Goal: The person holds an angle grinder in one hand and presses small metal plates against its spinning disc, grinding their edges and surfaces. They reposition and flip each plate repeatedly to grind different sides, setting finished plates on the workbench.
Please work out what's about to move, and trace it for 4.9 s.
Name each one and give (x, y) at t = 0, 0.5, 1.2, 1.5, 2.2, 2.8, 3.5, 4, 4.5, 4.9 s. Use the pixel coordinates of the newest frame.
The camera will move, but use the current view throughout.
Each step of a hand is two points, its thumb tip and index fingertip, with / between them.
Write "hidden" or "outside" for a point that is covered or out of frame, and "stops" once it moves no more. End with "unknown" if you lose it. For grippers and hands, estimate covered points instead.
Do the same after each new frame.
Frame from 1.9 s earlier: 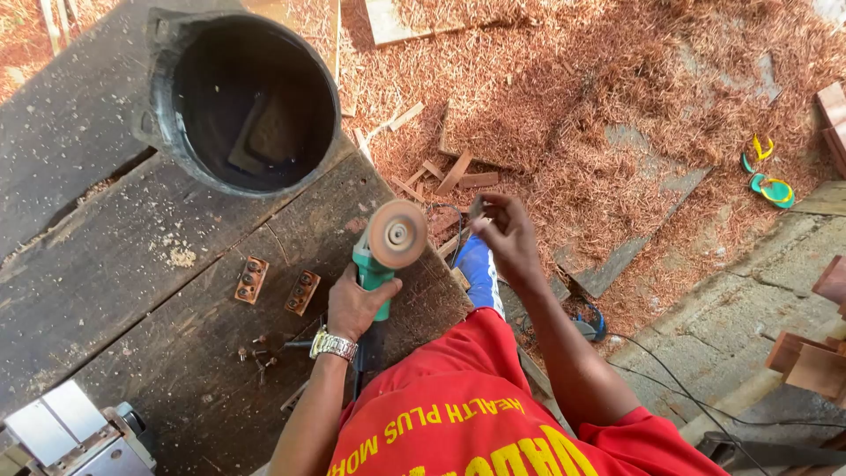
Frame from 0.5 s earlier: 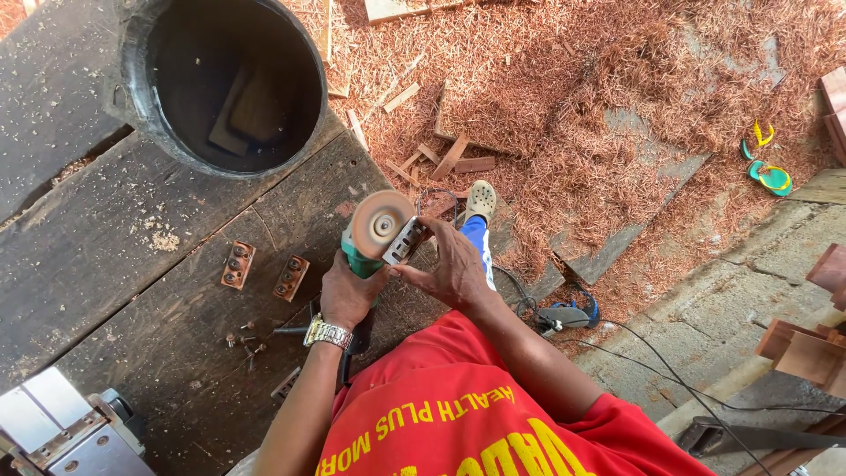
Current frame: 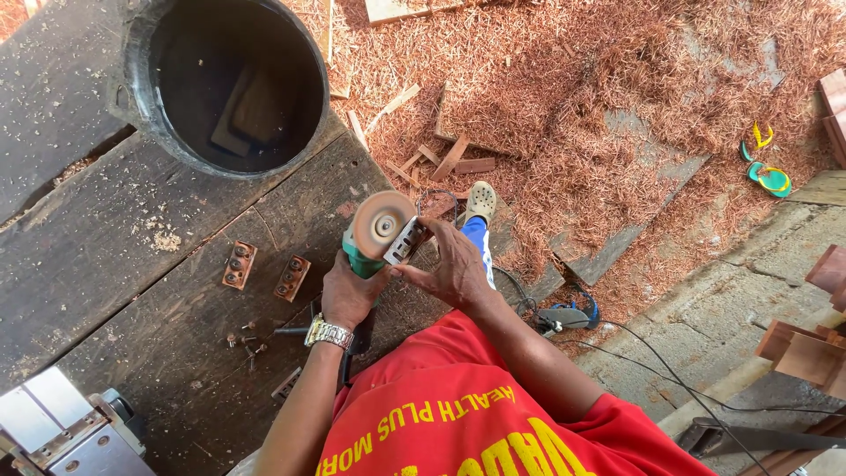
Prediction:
slotted metal plate: (406, 242) (408, 237) (414, 229) (417, 225) (424, 217) (432, 212) (487, 223) (486, 230) (482, 222) (485, 220)
right hand: (394, 277)/(421, 219) (397, 270)/(424, 215) (402, 262)/(430, 208) (405, 254)/(432, 203) (412, 243)/(440, 199) (417, 233)/(447, 198) (517, 213)/(466, 224) (511, 220)/(472, 235) (512, 212)/(468, 215) (510, 211)/(471, 214)

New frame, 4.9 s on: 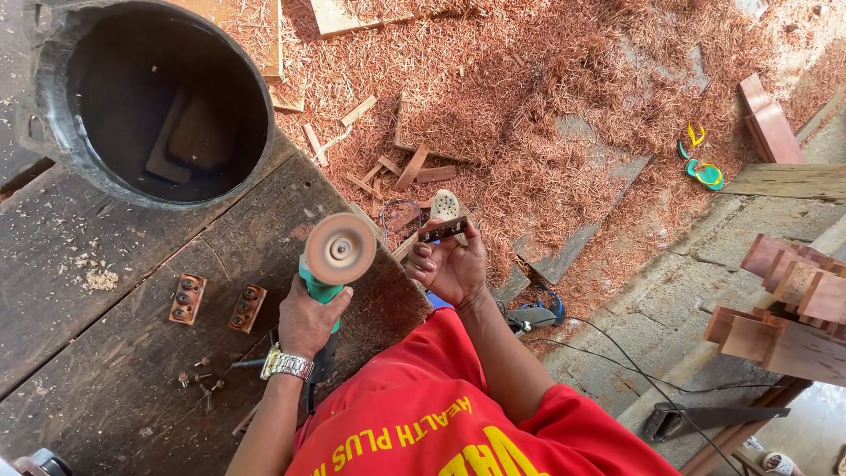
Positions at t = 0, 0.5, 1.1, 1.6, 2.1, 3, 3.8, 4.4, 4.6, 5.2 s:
slotted metal plate: (444, 229) (411, 242) (363, 261) (363, 261) (364, 259) (368, 255) (372, 247) (376, 240) (379, 239) (384, 232)
right hand: (468, 219)/(430, 224) (429, 258)/(404, 230) (354, 300)/(381, 240) (353, 298)/(381, 240) (353, 298)/(380, 242) (357, 292)/(382, 235) (362, 280)/(388, 227) (366, 269)/(392, 223) (367, 268)/(394, 220) (371, 258)/(401, 216)

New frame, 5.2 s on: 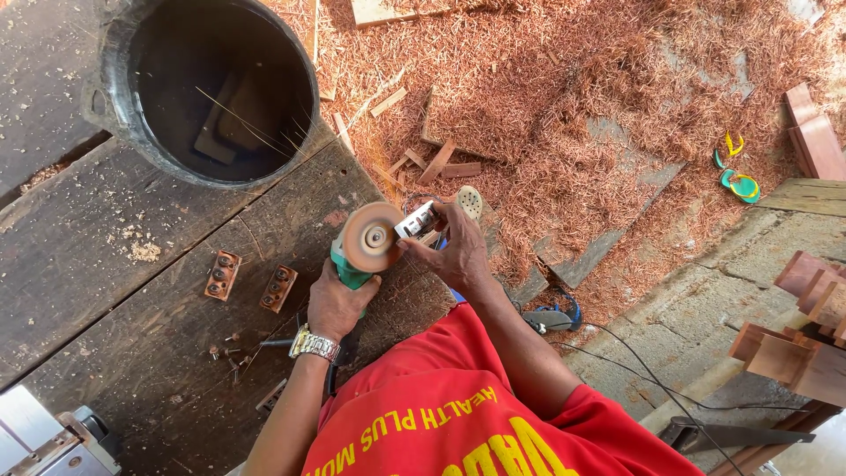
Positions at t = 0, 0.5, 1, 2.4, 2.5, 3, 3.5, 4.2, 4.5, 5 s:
slotted metal plate: (416, 222) (421, 220) (408, 240) (398, 247) (398, 247) (399, 246) (403, 240) (407, 234) (412, 229) (419, 224)
right hand: (401, 247)/(434, 207) (407, 241)/(437, 211) (399, 275)/(427, 222) (385, 285)/(412, 226) (387, 283)/(412, 225) (388, 282)/(413, 225) (392, 276)/(417, 222) (396, 266)/(422, 217) (400, 259)/(427, 213) (405, 251)/(434, 211)

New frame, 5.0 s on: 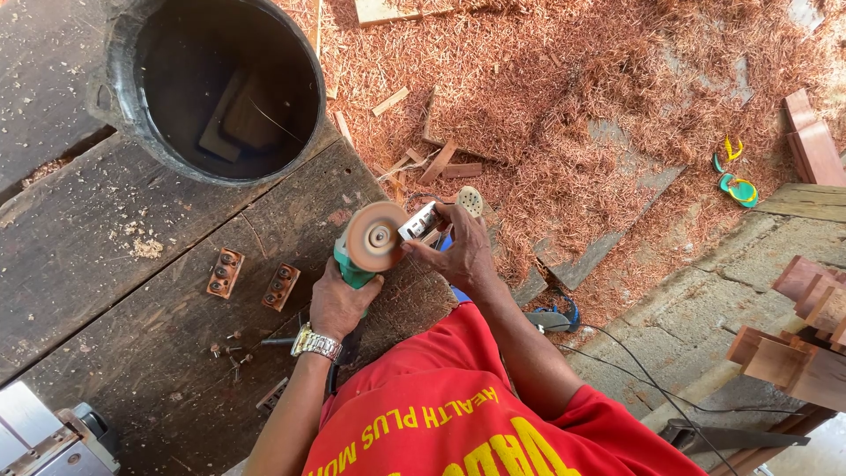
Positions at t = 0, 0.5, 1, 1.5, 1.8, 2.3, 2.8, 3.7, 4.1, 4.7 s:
slotted metal plate: (420, 223) (430, 160) (274, 114) (269, 100) (266, 92) (515, 113) (502, 182) (497, 202) (480, 210) (407, 253)
right hand: (406, 251)/(436, 211) (418, 185)/(453, 141) (286, 140)/(292, 90) (292, 138)/(303, 99) (278, 125)/(295, 76) (549, 111)/(496, 120) (530, 177)/(490, 182) (522, 196)/(486, 189) (514, 214)/(463, 206) (394, 289)/(424, 225)

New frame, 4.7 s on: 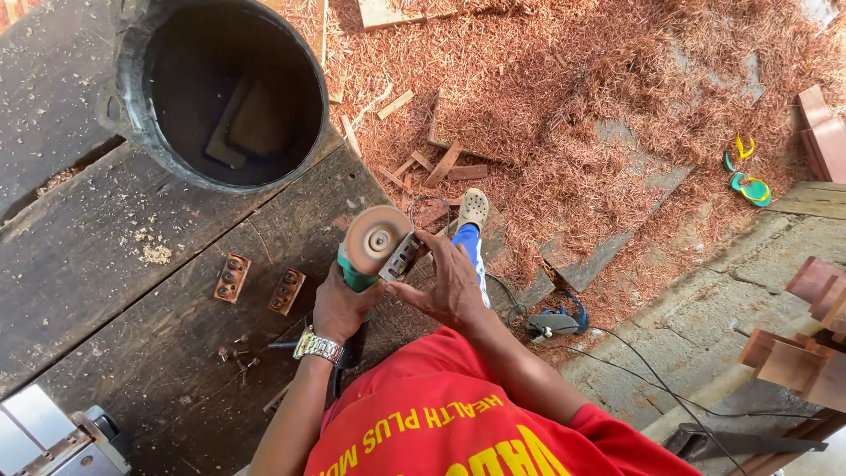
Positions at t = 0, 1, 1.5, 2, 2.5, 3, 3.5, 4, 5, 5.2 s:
slotted metal plate: (402, 258) (399, 257) (400, 254) (404, 252) (410, 244) (419, 236) (403, 256) (402, 257) (408, 249) (410, 247)
right hand: (390, 293)/(419, 230) (386, 294)/(417, 232) (390, 288)/(417, 232) (392, 284)/(422, 227) (397, 274)/(427, 224) (407, 261)/(435, 217) (393, 294)/(418, 232) (391, 294)/(417, 233) (397, 281)/(422, 227) (397, 279)/(423, 225)

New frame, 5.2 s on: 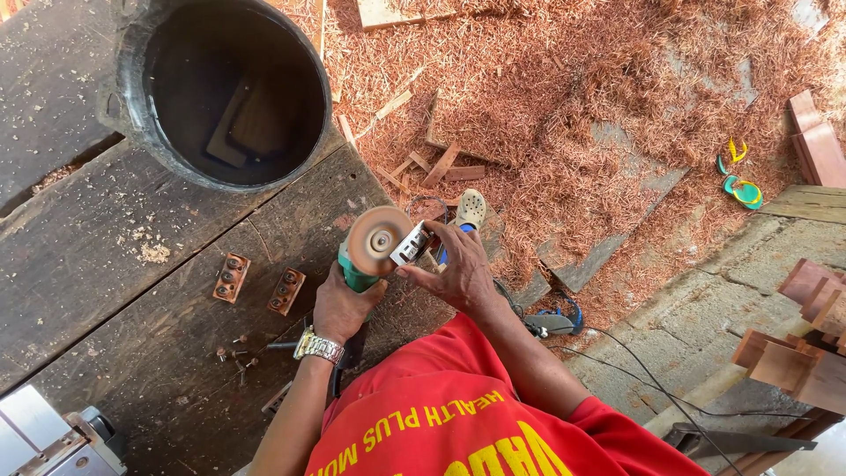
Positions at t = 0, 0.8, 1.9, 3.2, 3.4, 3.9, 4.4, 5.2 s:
slotted metal plate: (412, 245) (422, 234) (405, 255) (406, 249) (407, 246) (415, 238) (423, 230) (431, 223)
right hand: (400, 277)/(426, 222) (408, 263)/(439, 213) (394, 291)/(421, 231) (393, 287)/(420, 225) (397, 280)/(423, 223) (402, 271)/(432, 217) (408, 259)/(439, 210) (417, 250)/(451, 206)

